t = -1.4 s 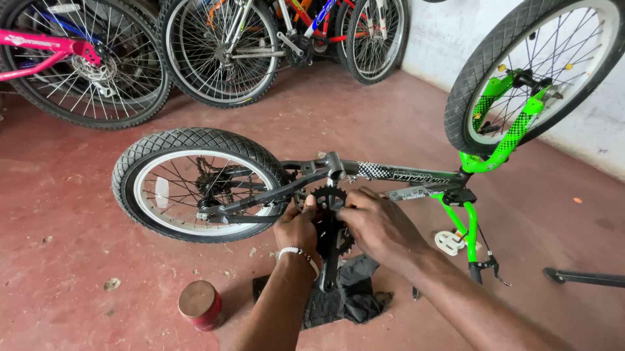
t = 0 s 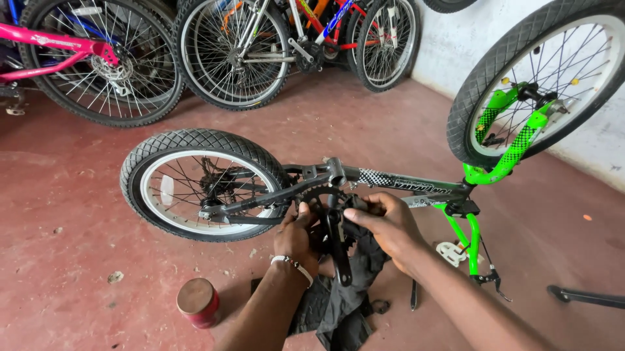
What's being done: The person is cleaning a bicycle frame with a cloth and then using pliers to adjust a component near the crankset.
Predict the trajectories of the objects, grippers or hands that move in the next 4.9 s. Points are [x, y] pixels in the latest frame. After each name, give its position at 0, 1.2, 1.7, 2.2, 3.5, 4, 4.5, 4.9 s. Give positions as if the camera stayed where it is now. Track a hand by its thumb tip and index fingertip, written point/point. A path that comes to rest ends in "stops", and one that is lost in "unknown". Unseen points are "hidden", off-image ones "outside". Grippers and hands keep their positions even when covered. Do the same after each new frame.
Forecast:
black crankset with chainrings: [330, 220] [339, 221] [339, 216] [338, 215] [336, 219] [338, 214] [330, 208] [318, 199]
dark grey cleaning rag: [359, 265] [343, 295] [345, 280] [357, 272] [337, 296] [360, 267] [356, 273] [344, 278]
left hand: [301, 205]/[309, 206] [332, 199]/[332, 204] [327, 201]/[331, 207] [308, 205]/[317, 208] [319, 206]/[318, 213] [317, 200]/[318, 207] [299, 205]/[308, 207] [283, 204]/[298, 201]
right hand: [344, 216]/[356, 205] [338, 223]/[348, 211] [339, 217]/[342, 226] [349, 200]/[369, 194] [343, 228]/[347, 222] [349, 196]/[359, 203] [363, 190]/[368, 200] [335, 223]/[351, 226]

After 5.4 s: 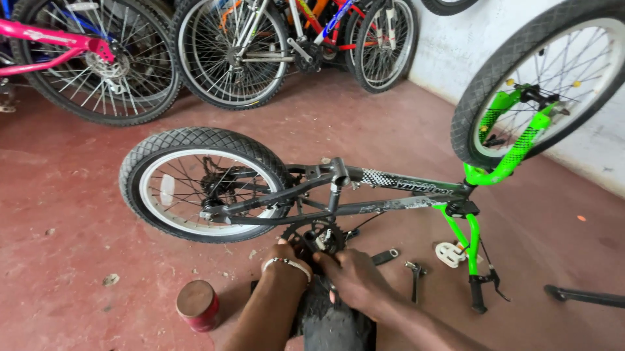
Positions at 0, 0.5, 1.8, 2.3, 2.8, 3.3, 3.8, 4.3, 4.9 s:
black crankset with chainrings: [311, 248] [294, 279] [303, 299] [301, 307] stops
dark grey cleaning rag: [334, 317] outside [376, 347] outside outside outside [391, 332] [350, 308] [341, 300]
small dark metal bearing ring: hidden hidden hidden [391, 309] [388, 313] [385, 316] [379, 260] [368, 243] [350, 231]
left hand: [278, 243]/[290, 241] [277, 253]/[277, 262] [293, 291]/[289, 295] [347, 297]/[346, 298] [358, 327]/[339, 331] [362, 315]/[369, 322] [372, 239]/[372, 249] [346, 241]/[343, 239] [331, 208]/[343, 228]
right hand: [319, 260]/[330, 288] [403, 327]/[381, 314] [375, 321]/[381, 311] [384, 314]/[397, 308] [390, 308]/[395, 304] [390, 305]/[389, 304] [381, 246]/[377, 240] [384, 220]/[373, 218] [353, 229]/[354, 237]

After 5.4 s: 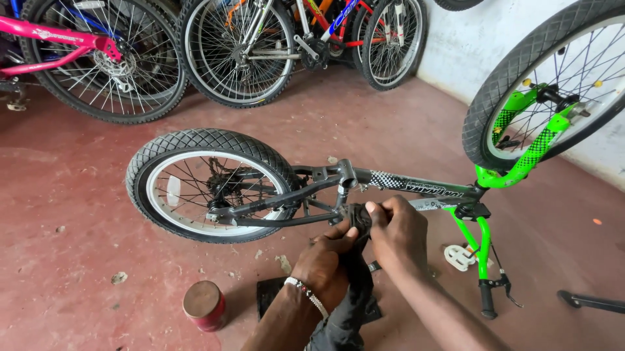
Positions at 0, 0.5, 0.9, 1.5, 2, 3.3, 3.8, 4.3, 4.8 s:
dark grey cleaning rag: [352, 288] [361, 296] [346, 292] [344, 269] [334, 312] [338, 276] [334, 282] [345, 288] [348, 295]
small dark metal bearing ring: [359, 220] [368, 224] [369, 226] [369, 229] hidden hidden hidden hidden hidden
left hand: [354, 234]/[363, 218] [360, 246]/[370, 229] [340, 220]/[351, 219] [345, 231]/[347, 235] [341, 215]/[340, 226] [349, 206]/[331, 209] [336, 209]/[333, 224] [354, 257]/[347, 258] [358, 231]/[359, 253]
right hand: [373, 206]/[382, 215] [373, 222]/[374, 217] [359, 215]/[354, 227] [367, 212]/[376, 215] [339, 254]/[338, 240] [340, 208]/[348, 218] [343, 218]/[345, 226] [358, 216]/[355, 223] [360, 224]/[357, 233]

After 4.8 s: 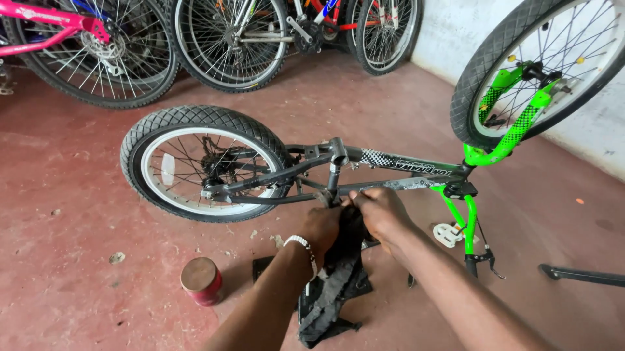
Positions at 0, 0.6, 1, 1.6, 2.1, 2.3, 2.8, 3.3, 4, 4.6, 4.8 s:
dark grey cleaning rag: [338, 263] [338, 260] [342, 244] [345, 253] [338, 236] [346, 251] [351, 232] [356, 190] [362, 214] [366, 258] [360, 262]
small dark metal bearing ring: hidden hidden hidden [390, 194] [382, 201] [384, 197] [389, 184] [395, 169] [419, 186] [384, 173] [357, 179]
left hand: [348, 203]/[349, 224] [329, 213]/[333, 213] [320, 176]/[326, 205] [349, 219]/[347, 208] [319, 175]/[329, 196] [340, 183]/[340, 189] [338, 179]/[332, 198] [361, 211]/[355, 212] [348, 193]/[334, 191] [346, 199]/[358, 203] [331, 200]/[354, 194]
right hand: [351, 196]/[348, 206] [343, 211]/[355, 205] [350, 178]/[358, 200] [402, 168]/[405, 184] [377, 186]/[387, 196] [366, 197]/[375, 202] [374, 155]/[387, 166] [382, 134]/[392, 149] [390, 165]/[408, 174] [385, 156]/[376, 159] [359, 166]/[345, 173]

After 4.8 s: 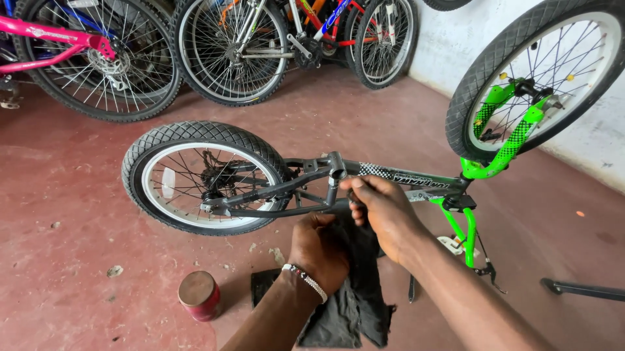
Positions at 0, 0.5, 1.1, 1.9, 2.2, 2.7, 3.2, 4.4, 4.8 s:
dark grey cleaning rag: [357, 278] [361, 259] [358, 252] [350, 234] [352, 246] [345, 240] [342, 254] [343, 239] [348, 248]
small dark metal bearing ring: [353, 196] [354, 203] [394, 202] hidden hidden hidden [353, 216] [351, 204] [352, 202]
left hand: [329, 216]/[351, 210] [341, 216]/[353, 214] [345, 200]/[337, 220] [335, 206]/[344, 212] [343, 203]/[330, 206] [342, 206]/[330, 211] [354, 202]/[344, 214] [336, 200]/[342, 203] [334, 205]/[344, 208]
right hand: [356, 183]/[342, 190] [354, 190]/[342, 196] [397, 177]/[392, 194] [359, 192]/[359, 187] [369, 192]/[369, 183] [363, 195]/[364, 187] [343, 226]/[339, 213] [346, 219]/[346, 201] [346, 213]/[344, 198]

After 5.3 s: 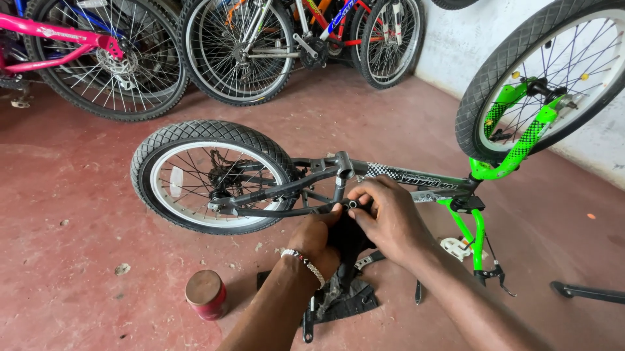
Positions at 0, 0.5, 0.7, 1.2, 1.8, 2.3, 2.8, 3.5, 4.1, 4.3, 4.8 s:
dark grey cleaning rag: [346, 249] [346, 250] [347, 242] [346, 253] [341, 240] [335, 230] [348, 234] [344, 242] [346, 255] [339, 238] [329, 245]
left hand: [336, 209]/[348, 211] [349, 208]/[346, 215] [338, 216]/[349, 215] [341, 206]/[337, 217] [340, 204]/[328, 218] [328, 189]/[325, 198] [331, 206]/[322, 204] [329, 196]/[325, 207] [331, 201]/[345, 204] [336, 197]/[332, 205] [336, 198]/[334, 206]
right hand: [354, 216]/[352, 200] [358, 219]/[350, 203] [357, 218]/[349, 204] [353, 213]/[348, 200] [364, 203]/[366, 203] [347, 207]/[340, 199] [357, 202]/[357, 197] [349, 208]/[343, 205] [345, 218]/[342, 210] [347, 209]/[344, 212] [343, 212]/[340, 209]

